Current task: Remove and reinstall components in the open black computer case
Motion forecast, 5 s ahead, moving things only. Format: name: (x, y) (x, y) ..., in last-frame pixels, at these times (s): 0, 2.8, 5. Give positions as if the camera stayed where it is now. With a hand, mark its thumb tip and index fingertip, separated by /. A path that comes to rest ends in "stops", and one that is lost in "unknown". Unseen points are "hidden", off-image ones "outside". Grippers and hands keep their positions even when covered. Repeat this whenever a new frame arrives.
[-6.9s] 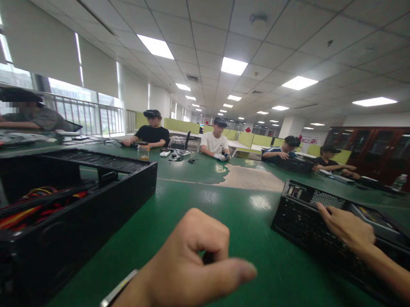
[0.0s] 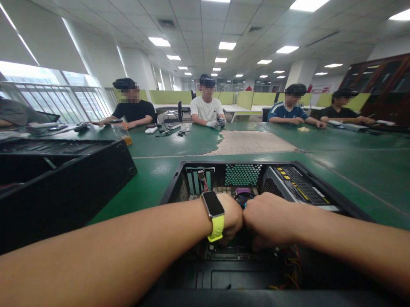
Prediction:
left hand: (216, 240)/(229, 234) outside/(227, 301) unknown
right hand: (258, 249)/(252, 227) (235, 259)/(241, 299) unknown

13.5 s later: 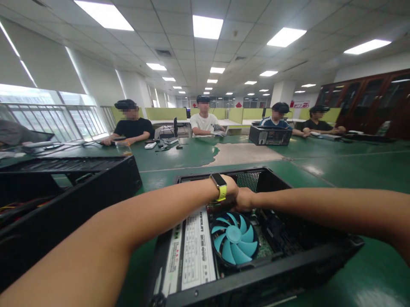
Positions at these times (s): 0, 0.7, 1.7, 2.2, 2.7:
black computer case with turquoise fan: (247, 239) (247, 239) (238, 200) (216, 147) (214, 149)
black computer case with perforated panel: outside outside outside outside (350, 207)
left hand: (226, 206)/(227, 203) (223, 220)/(222, 213) (209, 262)/(228, 243) (235, 166)/(241, 147) (241, 168)/(244, 152)

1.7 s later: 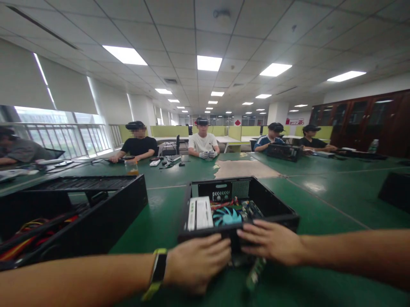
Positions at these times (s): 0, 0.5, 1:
black computer case with turquoise fan: (236, 215) (217, 167) (215, 169)
black computer case with perforated panel: (396, 190) (396, 190) (307, 216)
left hand: (211, 269)/(227, 252) (233, 184)/(238, 168) (237, 186)/(240, 172)

